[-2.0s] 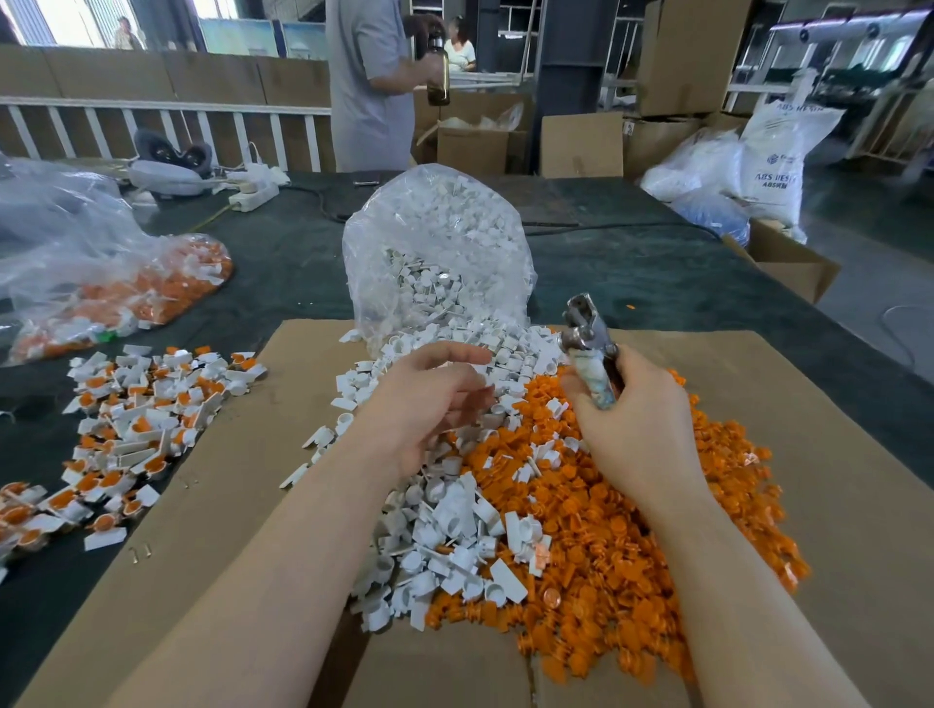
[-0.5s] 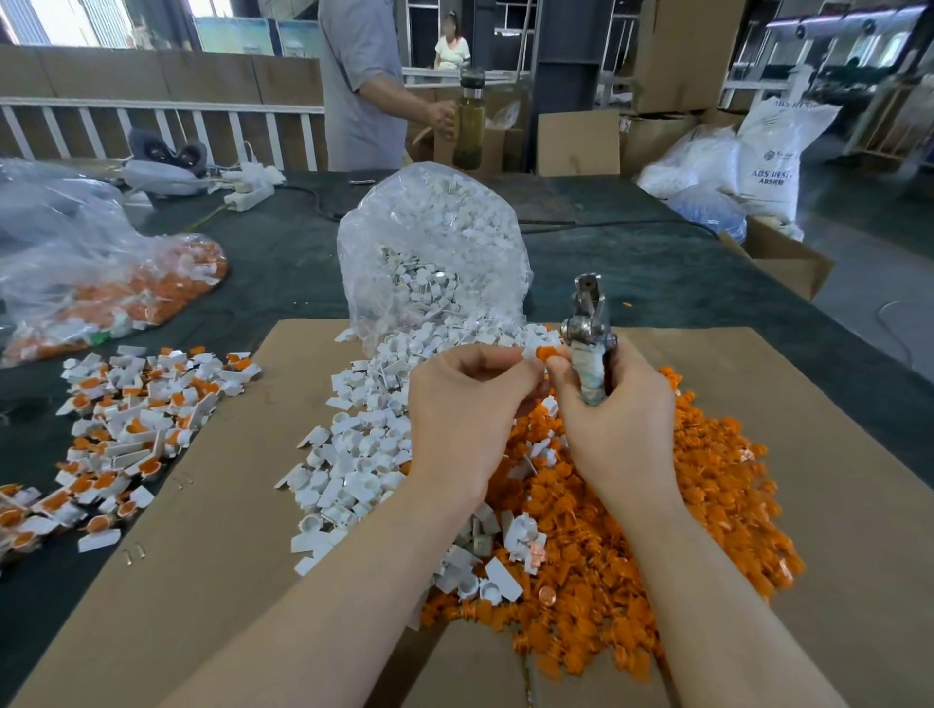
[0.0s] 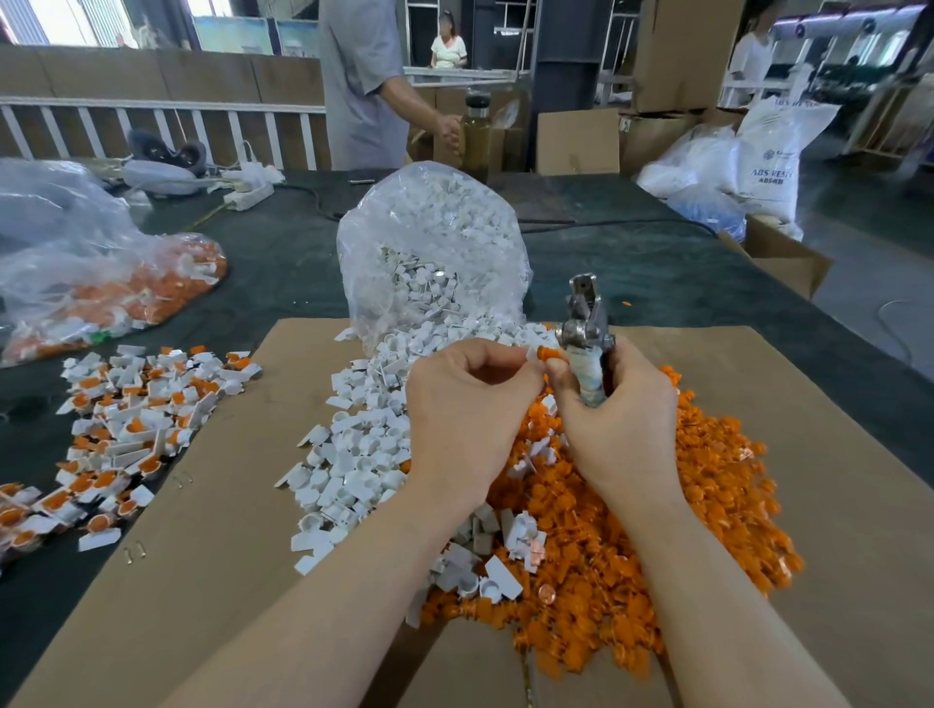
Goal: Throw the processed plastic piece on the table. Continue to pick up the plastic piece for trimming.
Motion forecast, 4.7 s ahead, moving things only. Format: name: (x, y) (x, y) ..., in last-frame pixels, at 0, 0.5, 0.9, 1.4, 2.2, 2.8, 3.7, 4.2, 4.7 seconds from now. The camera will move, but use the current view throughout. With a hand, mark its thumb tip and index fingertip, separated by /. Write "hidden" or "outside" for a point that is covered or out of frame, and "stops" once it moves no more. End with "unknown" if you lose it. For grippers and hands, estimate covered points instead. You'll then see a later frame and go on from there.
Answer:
metal pliers with taped handle: (585, 336) (587, 334) (572, 338) (560, 370) (554, 373) (570, 366) (593, 350) (550, 388) (551, 373)
small orange plastic piece: (547, 353) (547, 352) (533, 352) (519, 341) (519, 342) hidden hidden hidden hidden
small white plastic piece: (531, 353) (531, 352) (519, 349) (500, 338) hidden hidden hidden hidden hidden
left hand: (537, 358)/(534, 354) (544, 356)/(543, 351) (530, 348)/(522, 353) (513, 345)/(510, 342) (510, 348)/(510, 345) (234, 332)/(253, 326) (430, 371)/(391, 353) (433, 407)/(448, 394) (471, 392)/(478, 372)
right hand: (549, 357)/(566, 368) (548, 357)/(560, 363) (544, 368)/(546, 360) (542, 403)/(541, 397) (556, 409)/(547, 414) (568, 397)/(578, 403) (618, 405)/(643, 390) (570, 421)/(601, 416) (579, 409)/(597, 406)

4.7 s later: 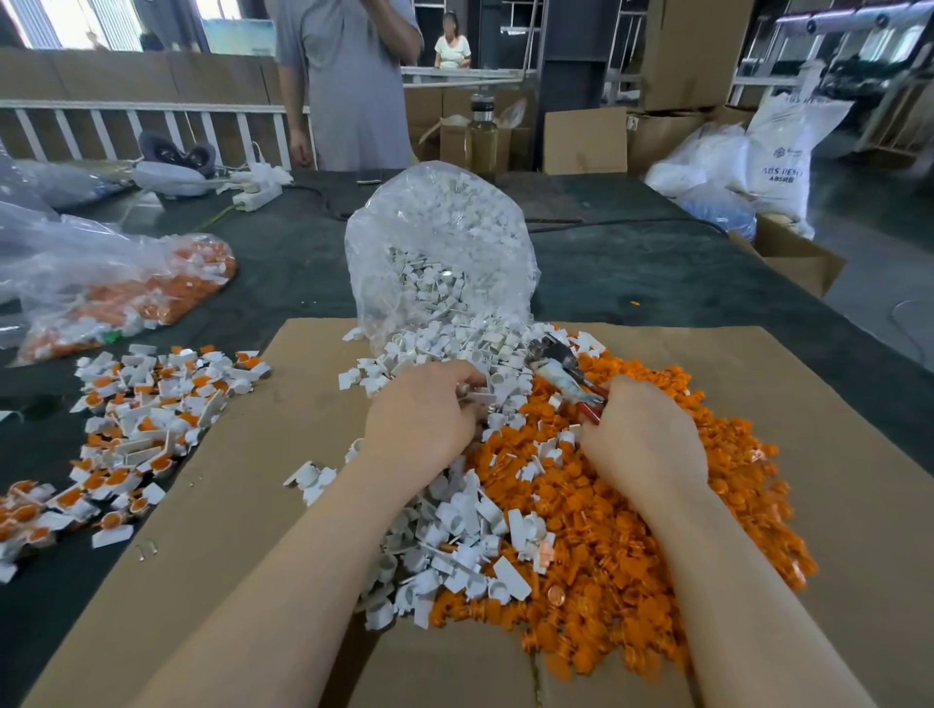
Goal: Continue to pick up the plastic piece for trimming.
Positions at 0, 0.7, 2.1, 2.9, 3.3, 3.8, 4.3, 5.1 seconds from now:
metal pliers with taped handle: (559, 372) (551, 383) (610, 300) (573, 309) (579, 308) (544, 320) (540, 357) (558, 316)
small orange plastic piece: hidden hidden hidden (549, 359) (553, 357) (527, 359) (503, 338) (538, 370)
small white plastic piece: (476, 394) (483, 369) (520, 363) (531, 358) (536, 362) (509, 353) (486, 337) (526, 367)
left hand: (478, 391)/(485, 371) (490, 366)/(483, 351) (533, 371)/(522, 369) (539, 369)/(531, 368) (547, 367)/(538, 365) (521, 352)/(512, 362) (497, 340)/(492, 341) (536, 366)/(530, 374)
right hand: (587, 408)/(604, 406) (561, 419)/(591, 415) (568, 362)/(567, 356) (550, 358)/(564, 350) (551, 360)/(564, 351) (535, 381)/(530, 358) (544, 422)/(540, 398) (541, 363)/(549, 371)

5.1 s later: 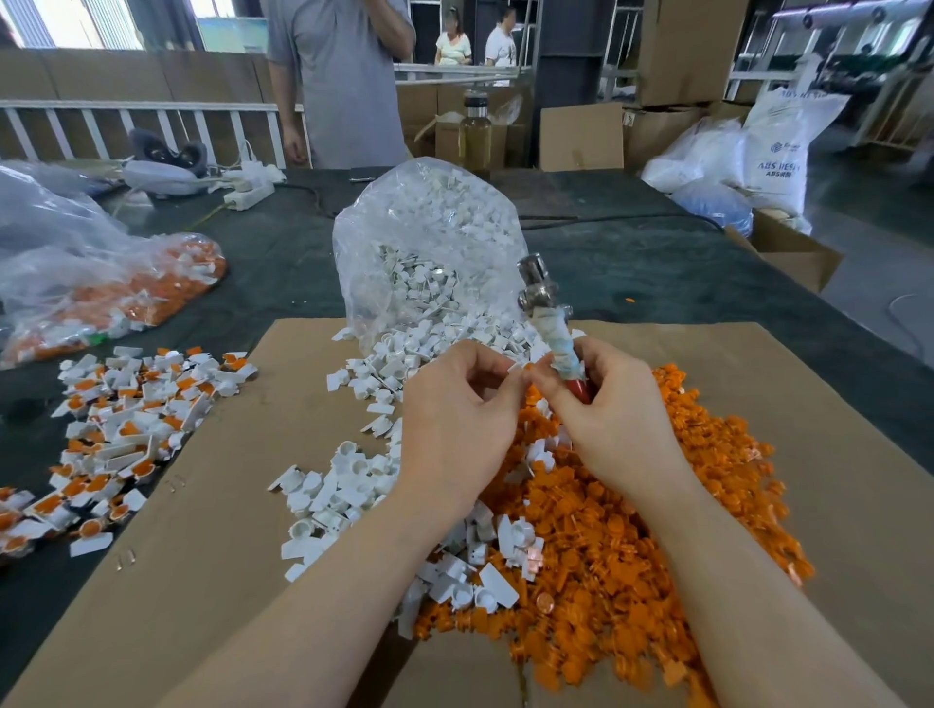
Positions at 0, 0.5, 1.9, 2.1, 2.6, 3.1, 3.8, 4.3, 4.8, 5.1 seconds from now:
metal pliers with taped handle: (547, 314) (533, 358) (580, 376) (569, 388) (577, 354) (584, 308) (572, 313) (574, 311) (563, 314) (558, 312)
small orange plastic piece: (527, 369) (491, 335) hidden hidden hidden hidden hidden hidden hidden hidden
small white plastic piece: (515, 366) (473, 334) hidden hidden hidden hidden hidden hidden hidden hidden
left hand: (525, 365)/(519, 374) (486, 339)/(479, 340) (247, 360)/(257, 350) (427, 351)/(424, 342) (474, 376)/(468, 383) (513, 374)/(506, 375) (526, 363)/(521, 367) (535, 364)/(531, 369) (532, 362)/(528, 371) (538, 353)/(517, 368)
right hand: (530, 362)/(539, 370) (532, 420)/(535, 398) (597, 413)/(617, 408) (590, 422)/(604, 409) (582, 384)/(597, 368) (553, 355)/(563, 359) (544, 352)/(554, 348) (545, 355)/(556, 354) (540, 358)/(550, 348) (539, 367)/(541, 356)

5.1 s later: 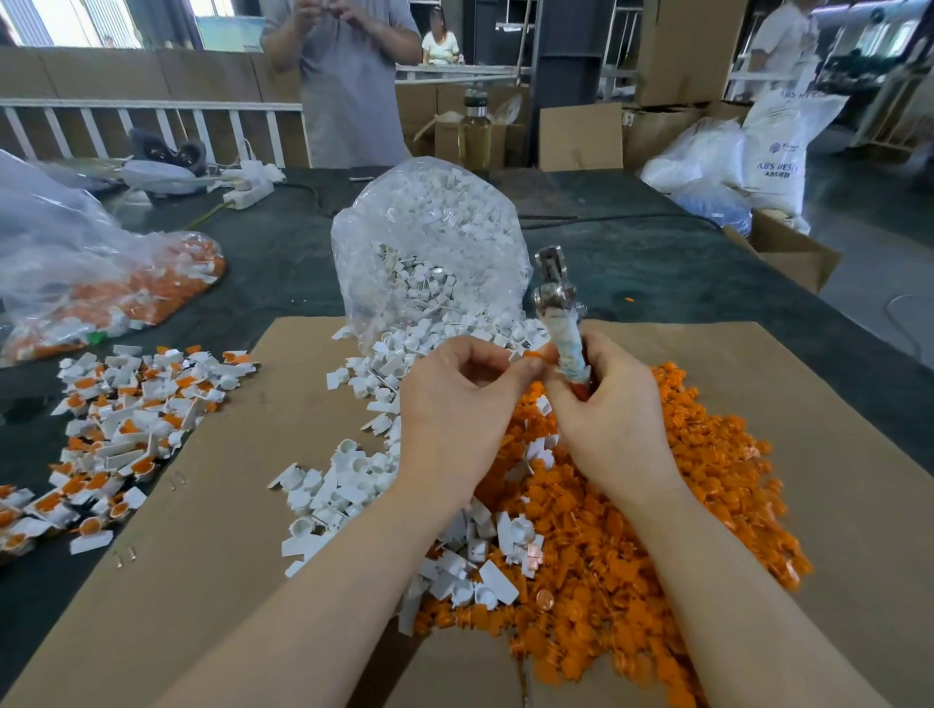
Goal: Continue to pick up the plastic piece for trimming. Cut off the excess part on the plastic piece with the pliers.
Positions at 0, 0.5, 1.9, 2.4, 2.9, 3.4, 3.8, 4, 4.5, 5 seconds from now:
metal pliers with taped handle: (559, 309) (540, 348) (575, 378) (567, 383) (569, 354) (573, 324) (567, 316) (566, 315) (555, 317) (543, 321)
small orange plastic piece: (541, 355) (494, 336) hidden hidden hidden hidden hidden hidden hidden hidden
small white plastic piece: (518, 356) (476, 335) hidden hidden hidden hidden hidden hidden hidden hidden
small white plastic piece: hidden hidden hidden hidden (490, 423) (491, 390) (492, 361) (497, 362) (525, 369) (510, 362)
left hand: (538, 351)/(518, 365) (489, 333)/(484, 342) (283, 390)/(294, 382) (477, 380)/(471, 375) (493, 425)/(491, 412) (505, 356)/(501, 366) (511, 361)/(504, 367) (512, 359)/(503, 362) (529, 367)/(537, 364) (518, 358)/(516, 360)
right hand: (540, 364)/(542, 354) (538, 398)/(536, 387) (586, 413)/(612, 408) (584, 411)/(602, 404) (566, 384)/(580, 372) (552, 365)/(561, 351) (543, 369)/(545, 345) (535, 369)/(550, 336) (539, 371)/(553, 334) (536, 379)/(540, 337)

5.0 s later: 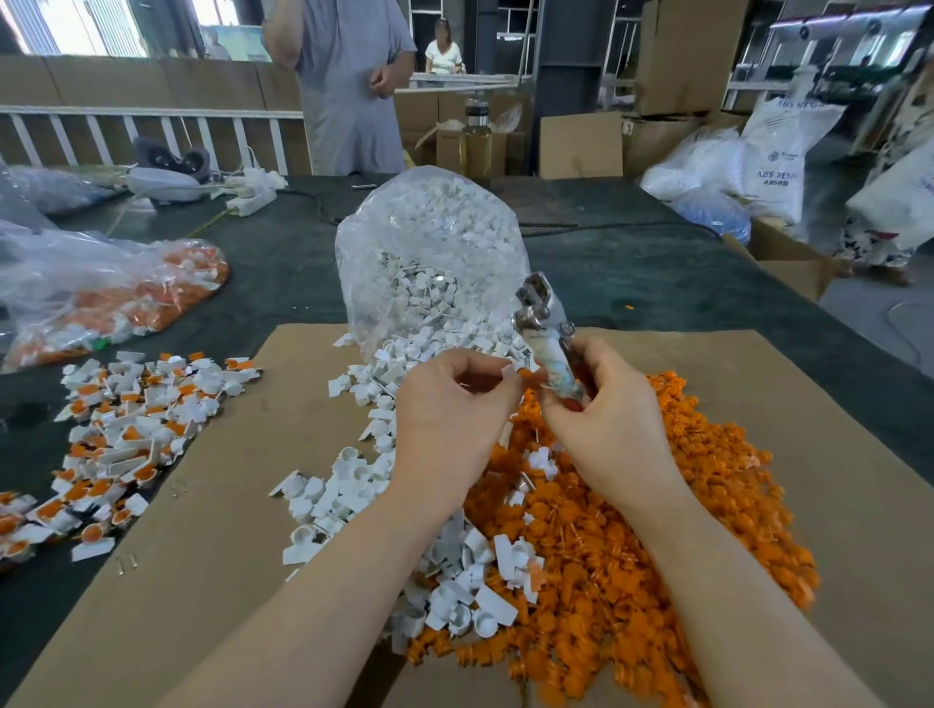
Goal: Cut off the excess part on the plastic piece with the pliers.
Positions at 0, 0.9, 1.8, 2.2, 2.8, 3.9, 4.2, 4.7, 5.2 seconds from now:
metal pliers with taped handle: (543, 330) (549, 345) (536, 377) (536, 376) (569, 380) (584, 365) (572, 341) (578, 327) (582, 325)
small orange plastic piece: (530, 377) (508, 358) (498, 351) (456, 331) hidden hidden hidden hidden hidden
small white plastic piece: (511, 371) (489, 356) (481, 349) hidden hidden hidden hidden hidden hidden
small white plastic piece: hidden hidden hidden hidden hidden hidden (494, 381) (496, 361) (522, 359)
left hand: (518, 367)/(516, 369) (503, 360)/(496, 357) (495, 355)/(493, 350) (456, 339)/(452, 334) (221, 356)/(238, 352) (483, 384)/(461, 393) (509, 383)/(485, 382) (513, 369)/(496, 366) (534, 370)/(529, 369)
right hand: (536, 388)/(540, 346) (535, 391)/(543, 382) (547, 427)/(539, 425) (540, 418)/(538, 416) (576, 413)/(600, 409) (585, 396)/(608, 393) (554, 382)/(563, 376) (539, 368)/(543, 362) (542, 356)/(555, 353)

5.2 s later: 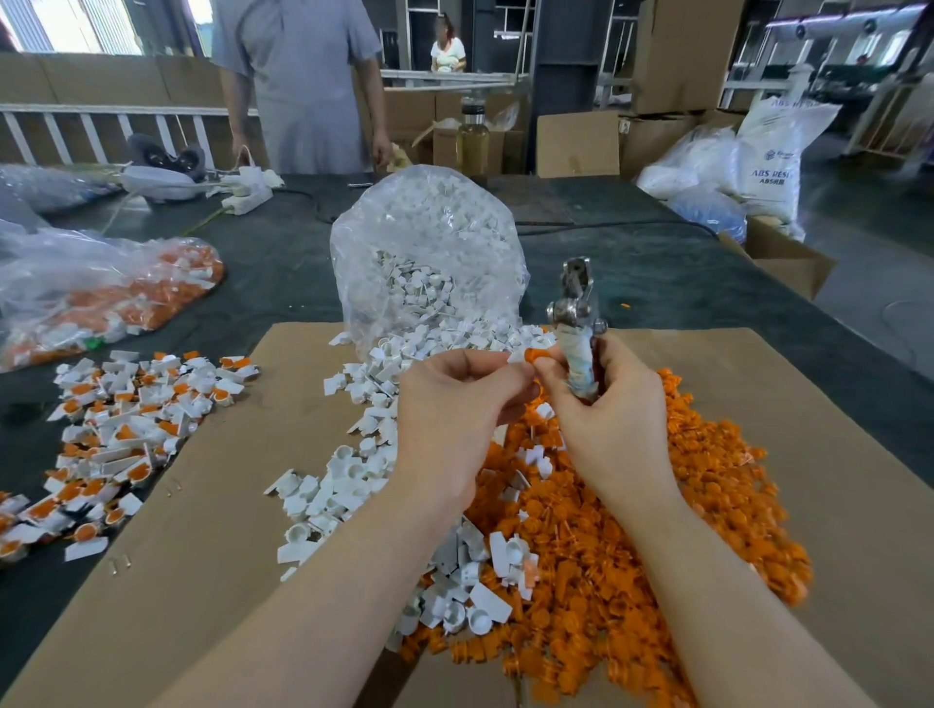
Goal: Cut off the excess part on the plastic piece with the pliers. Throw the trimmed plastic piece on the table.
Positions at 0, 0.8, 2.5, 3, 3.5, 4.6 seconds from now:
metal pliers with taped handle: (576, 323) (559, 330) (600, 371) (583, 394) (587, 355) (584, 326)
small white plastic piece: hidden hidden hidden hidden (451, 372) (507, 367)
left hand: (530, 368)/(524, 367) (514, 353)/(504, 364) unknown
right hand: (537, 354)/(550, 351) (536, 383)/(534, 367) (596, 401)/(623, 387) (594, 427)/(614, 415) (578, 380)/(600, 387) (544, 359)/(549, 362)

